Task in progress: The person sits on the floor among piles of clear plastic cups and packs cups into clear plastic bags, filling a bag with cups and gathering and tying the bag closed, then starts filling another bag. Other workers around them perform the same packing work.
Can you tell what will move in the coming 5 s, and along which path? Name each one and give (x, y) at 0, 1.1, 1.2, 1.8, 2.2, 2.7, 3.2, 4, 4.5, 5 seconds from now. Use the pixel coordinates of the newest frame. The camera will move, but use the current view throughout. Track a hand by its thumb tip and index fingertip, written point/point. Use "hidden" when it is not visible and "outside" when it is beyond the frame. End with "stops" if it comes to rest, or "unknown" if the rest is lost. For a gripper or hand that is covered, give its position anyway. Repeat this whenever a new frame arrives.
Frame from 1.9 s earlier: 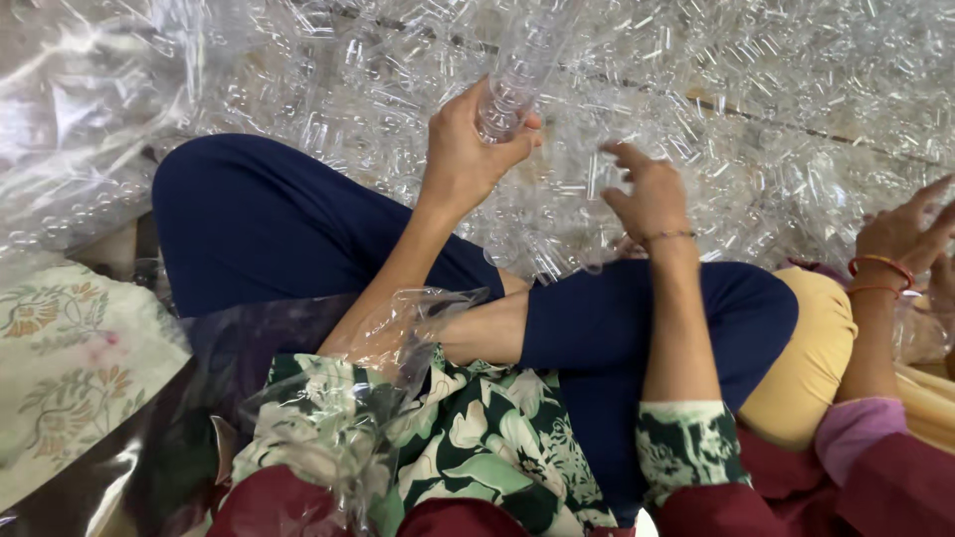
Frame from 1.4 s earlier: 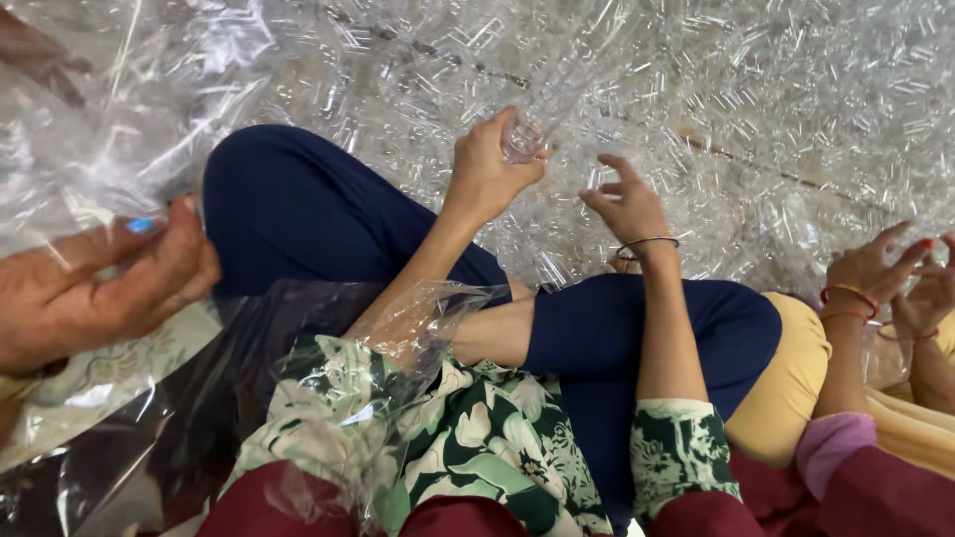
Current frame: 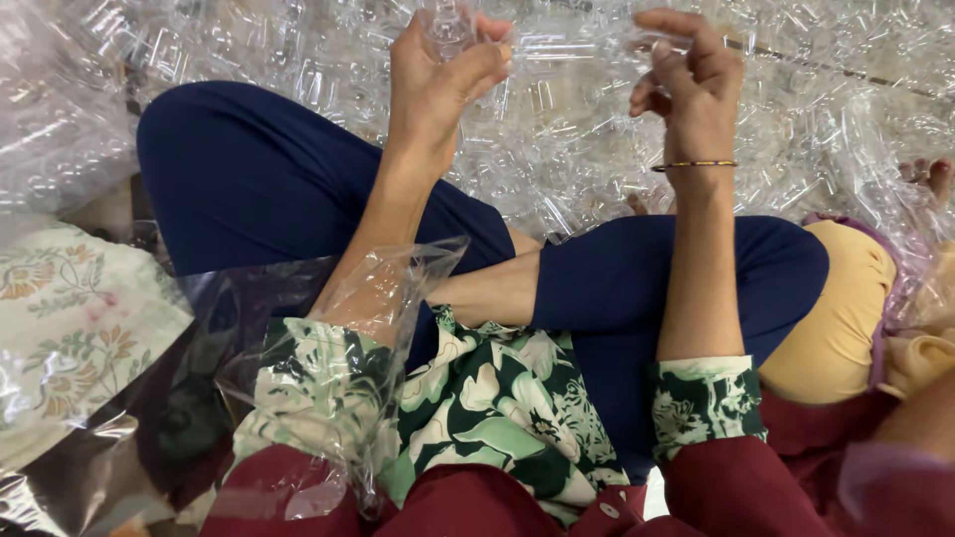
stack of clear plastic cups: (452, 22) (570, 68) (633, 73) (643, 89) (497, 332) (629, 329) (475, 366) (454, 308) (492, 362) (533, 354)
clear plastic bag: (306, 351) (306, 351) (306, 351) (306, 351) (306, 351) (330, 297) (352, 287) (448, 284) (553, 367) (607, 380)
left hand: (501, 51)/(489, 27) (530, 112)/(528, 52) (523, 120)/(530, 69) (488, 113)/(477, 56) (447, 58)/(453, 28) (454, 367)/(461, 342) (389, 358)/(425, 270) (562, 467)/(638, 414) outside (659, 486)/(658, 426)
right hand: (658, 50)/(646, 23) (869, 71)/(931, 36) (811, 69)/(879, 41) (552, 157)/(580, 79) (422, 487)/(386, 427) (483, 389)/(478, 340) (555, 419)/(552, 360) (553, 405)/(540, 355) (540, 440)/(535, 387) (747, 420)/(737, 401)

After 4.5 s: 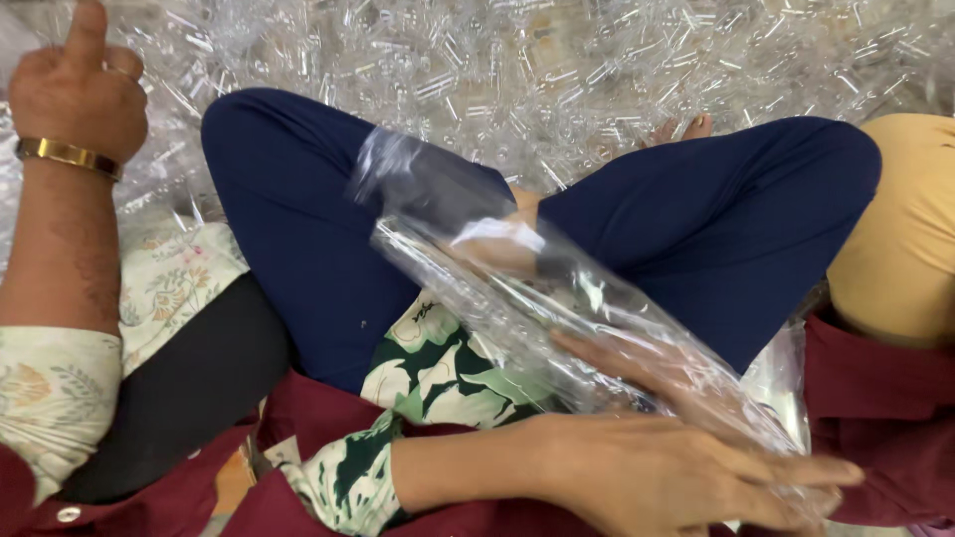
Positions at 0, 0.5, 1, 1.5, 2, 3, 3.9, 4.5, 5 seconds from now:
stack of clear plastic cups: (500, 306) (531, 290) (521, 311) stops
clear plastic bag: (560, 306) (615, 312) (588, 325) (559, 318) stops
stack of clear plastic cups: hidden hidden hidden hidden (458, 120) (479, 106) (441, 74) (420, 68) (398, 66)
left hand: (719, 527)/(817, 528) (663, 408)/(672, 353) (630, 450)/(638, 425) (469, 143)/(467, 48) (467, 119)/(467, 110) (467, 122)/(462, 96) (465, 93)/(462, 71) (446, 83)/(441, 65) (433, 84)/(433, 64)
right hand: (543, 374)/(531, 318) (787, 339)/(774, 320) (555, 185)/(571, 139) (563, 131)/(563, 104) (510, 126)/(513, 101) (564, 22)/(563, 36) (519, 84)/(510, 68) (521, 51)/(503, 72) (512, 157)/(504, 125)

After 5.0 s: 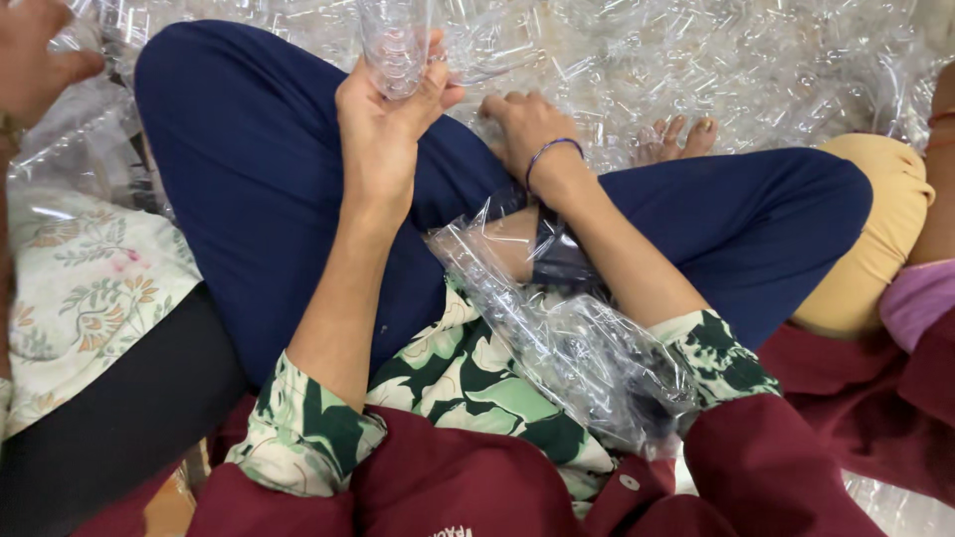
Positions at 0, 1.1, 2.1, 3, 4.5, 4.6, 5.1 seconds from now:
stack of clear plastic cups: (397, 37) (478, 70) (449, 32) (492, 46) (522, 75) (517, 80) (540, 61)
left hand: (440, 67)/(436, 39) (493, 108)/(490, 96) (467, 79)/(464, 78) (495, 127)/(473, 29) (518, 142)/(513, 94) (514, 144)/(509, 104) (510, 134)/(514, 95)
right hand: (497, 141)/(490, 105) (616, 32)/outside (563, 80)/(560, 42) (565, 104)/(590, 57) (619, 51)/(613, 51) (560, 88)/(565, 83) (833, 26)/(791, 6)

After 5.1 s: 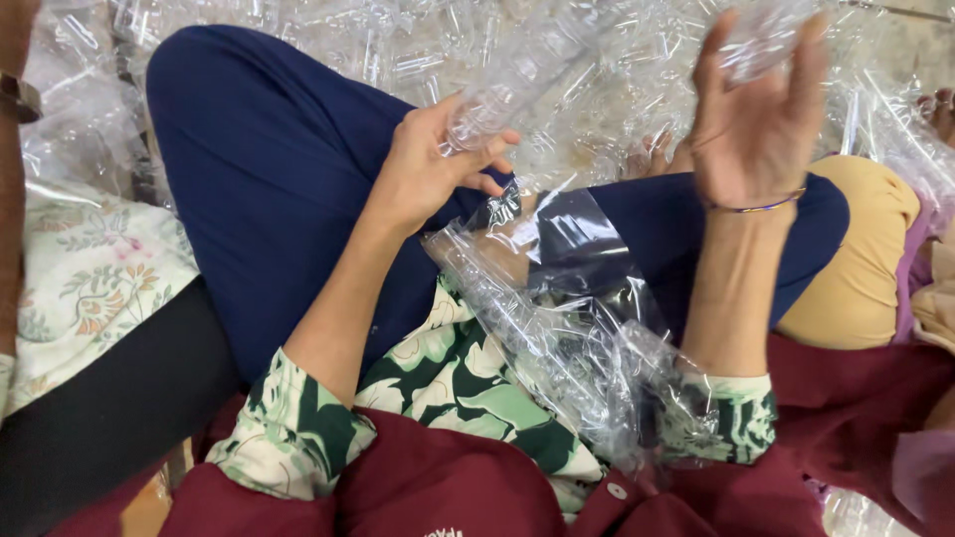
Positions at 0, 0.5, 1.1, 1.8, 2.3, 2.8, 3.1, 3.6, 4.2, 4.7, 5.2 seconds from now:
clear plastic bag: (564, 328) (564, 328) (564, 328) (564, 328) (564, 328) (564, 328) (564, 328) (564, 328) (541, 387) (518, 386) (556, 392)
stack of clear plastic cups: (530, 72) (544, 81) (514, 66) (535, 22) (551, 65) (549, 96) (558, 107) (688, 172) (784, 308) (594, 386) (682, 416)
left hand: (500, 140)/(505, 104) (492, 139)/(500, 110) (480, 119)/(482, 106) (465, 124)/(470, 112) (467, 146)/(471, 136) (453, 160)/(462, 148) (463, 168)/(469, 159) (551, 215)/(562, 186) (538, 372)/(506, 296) (438, 423)/(418, 335) (689, 433)/(690, 402)
right hand: (803, 47)/(764, 29) (684, 42)/outside (618, 69)/(639, 26) (621, 52)/outside outside (770, 24)/outside (776, 38)/(743, 51) (604, 272)/(667, 109) (690, 389)/(708, 347) (671, 444)/(678, 390) (722, 500)/(732, 432)

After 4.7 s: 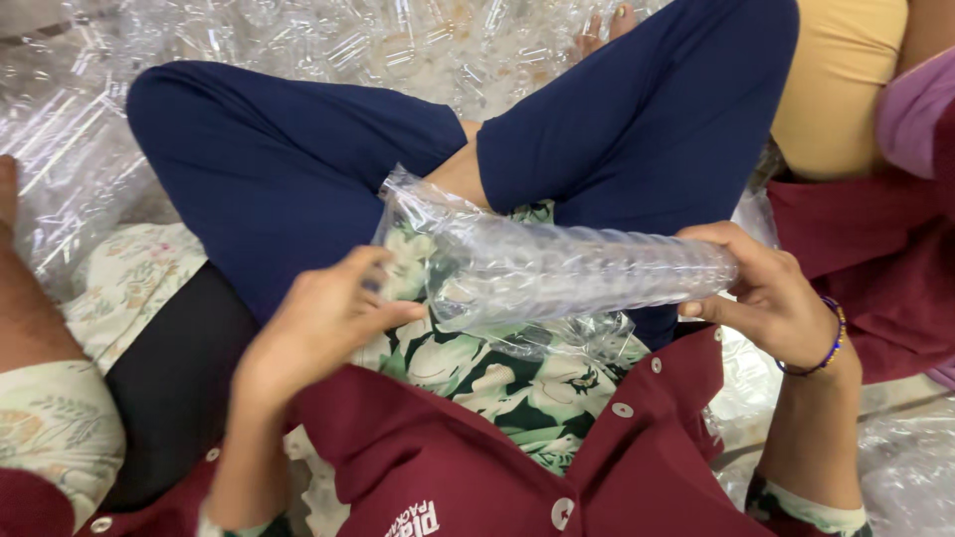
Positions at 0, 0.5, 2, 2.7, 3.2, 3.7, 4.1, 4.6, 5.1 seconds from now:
clear plastic bag: (500, 283) (503, 256) (576, 225) (577, 208) (567, 216) (549, 187) (578, 171) (633, 231) (540, 209)
stack of clear plastic cups: (589, 273) (699, 281) (585, 239) (543, 220) (506, 215) (510, 195) (518, 184) hidden hidden
left hand: (419, 320)/(393, 256) (632, 248)/(622, 217) (754, 259)/(777, 247) (838, 262)/(863, 221) (816, 296)/(840, 272) (809, 173)/(795, 157) (803, 207)/(857, 153) (681, 203)/(706, 169) (577, 168)/(600, 125)
right hand: (686, 308)/(678, 250) (759, 350)/(755, 277) (680, 321)/(684, 288) (707, 273)/(720, 195) (606, 239)/(610, 181) (731, 225)/(742, 185) (728, 240)/(740, 213) (565, 281)/(569, 261) (554, 279)/(555, 274)

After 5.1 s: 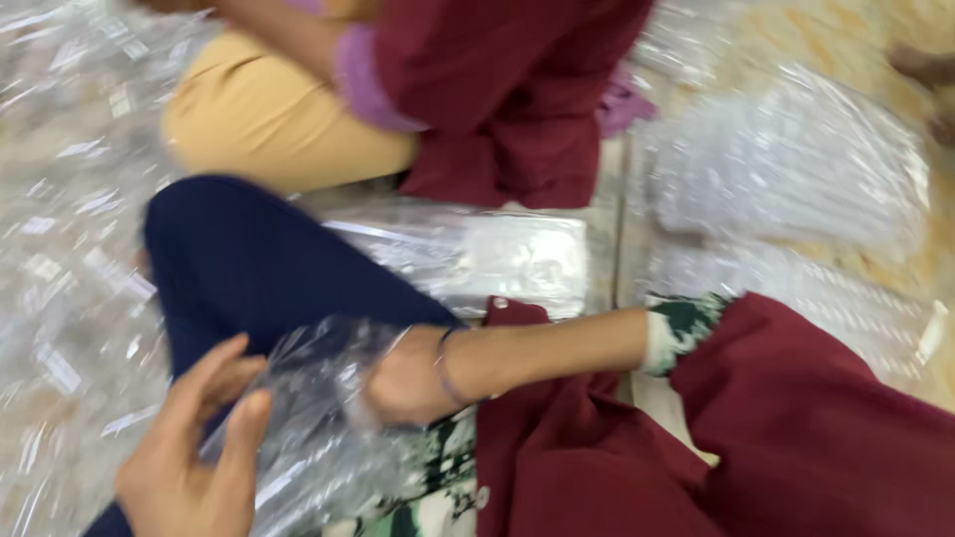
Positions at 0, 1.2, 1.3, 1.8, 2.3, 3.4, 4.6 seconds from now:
clear plastic bag: (306, 433) outside stops
stack of clear plastic cups: hidden hidden hidden (52, 399) (25, 424) outside (26, 413)
left hand: (278, 394)/(250, 348) (158, 369)/(141, 372) (161, 356)/(161, 355) (79, 399)/(75, 405) (4, 417)/(35, 423) outside (6, 422)/(13, 418)
right hand: (396, 411)/(393, 405) (129, 368)/(76, 357) (101, 368)/(37, 349) (64, 360)/(20, 332) (8, 422)/outside (147, 400)/(96, 414) (5, 388)/outside

